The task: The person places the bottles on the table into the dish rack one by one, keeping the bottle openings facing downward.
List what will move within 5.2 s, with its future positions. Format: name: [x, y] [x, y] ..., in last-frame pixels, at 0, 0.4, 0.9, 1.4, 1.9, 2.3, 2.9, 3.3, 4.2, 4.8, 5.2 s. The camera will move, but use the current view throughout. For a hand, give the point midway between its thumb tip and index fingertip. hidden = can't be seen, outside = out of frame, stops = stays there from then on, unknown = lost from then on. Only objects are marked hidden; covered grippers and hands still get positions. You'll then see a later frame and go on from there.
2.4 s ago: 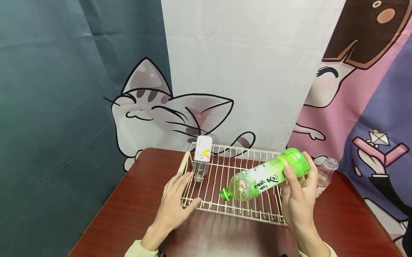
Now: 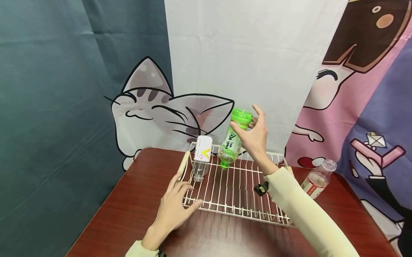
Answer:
green-labeled tea bottle: [234, 138] [229, 141] [225, 148] [222, 155] stops
right hand: [242, 114] [236, 117] [229, 124] [225, 131] [225, 134] [224, 137] [223, 138] [224, 139] [225, 133] [232, 137] [262, 151]

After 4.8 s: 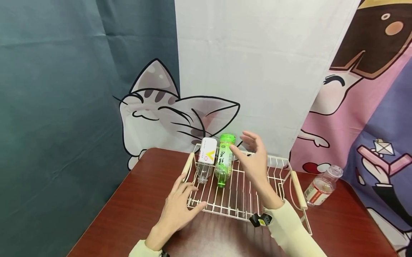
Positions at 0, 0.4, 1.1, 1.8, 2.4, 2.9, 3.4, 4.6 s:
right hand: [238, 140] [267, 154] [285, 168] [333, 171] [355, 175] [344, 180] [333, 184] [324, 189]

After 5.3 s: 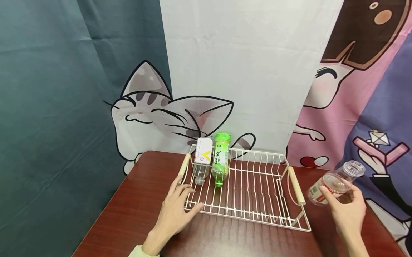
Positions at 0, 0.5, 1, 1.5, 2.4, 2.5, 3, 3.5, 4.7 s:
clear bottle with cream and red label: [333, 184] [338, 186] [342, 187] [333, 190] [316, 189] [313, 189] [298, 188] [284, 191] [271, 196]
left hand: [198, 199] [198, 200] [198, 200] [198, 199] [198, 197] [199, 196] [213, 188] [239, 189] [266, 198]
right hand: [333, 185] [336, 187] [340, 190] [337, 188] [320, 188] [318, 188] [302, 188] [287, 190] [271, 196]

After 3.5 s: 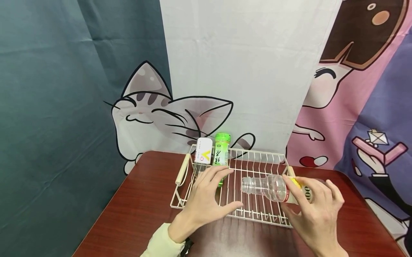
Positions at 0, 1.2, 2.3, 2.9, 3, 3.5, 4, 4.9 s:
clear bottle with cream and red label: [282, 189] [270, 195] [262, 188] [264, 188] [264, 188] [263, 188] [267, 188] [269, 188]
left hand: [238, 188] [265, 197] [252, 190] [251, 192] [251, 192] [251, 192] [221, 187] [191, 187]
right hand: [285, 189] [271, 194] [306, 179] [301, 176] [300, 176] [298, 175] [302, 174] [304, 173]

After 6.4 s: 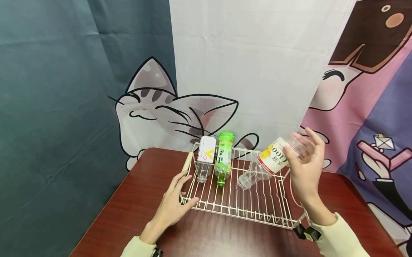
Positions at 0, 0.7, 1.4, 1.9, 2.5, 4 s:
clear bottle with cream and red label: [273, 160] [260, 152] [254, 149] [249, 146] [246, 153] [246, 161]
right hand: [297, 138] [277, 126] [265, 122] [259, 119] [254, 125] [249, 140]

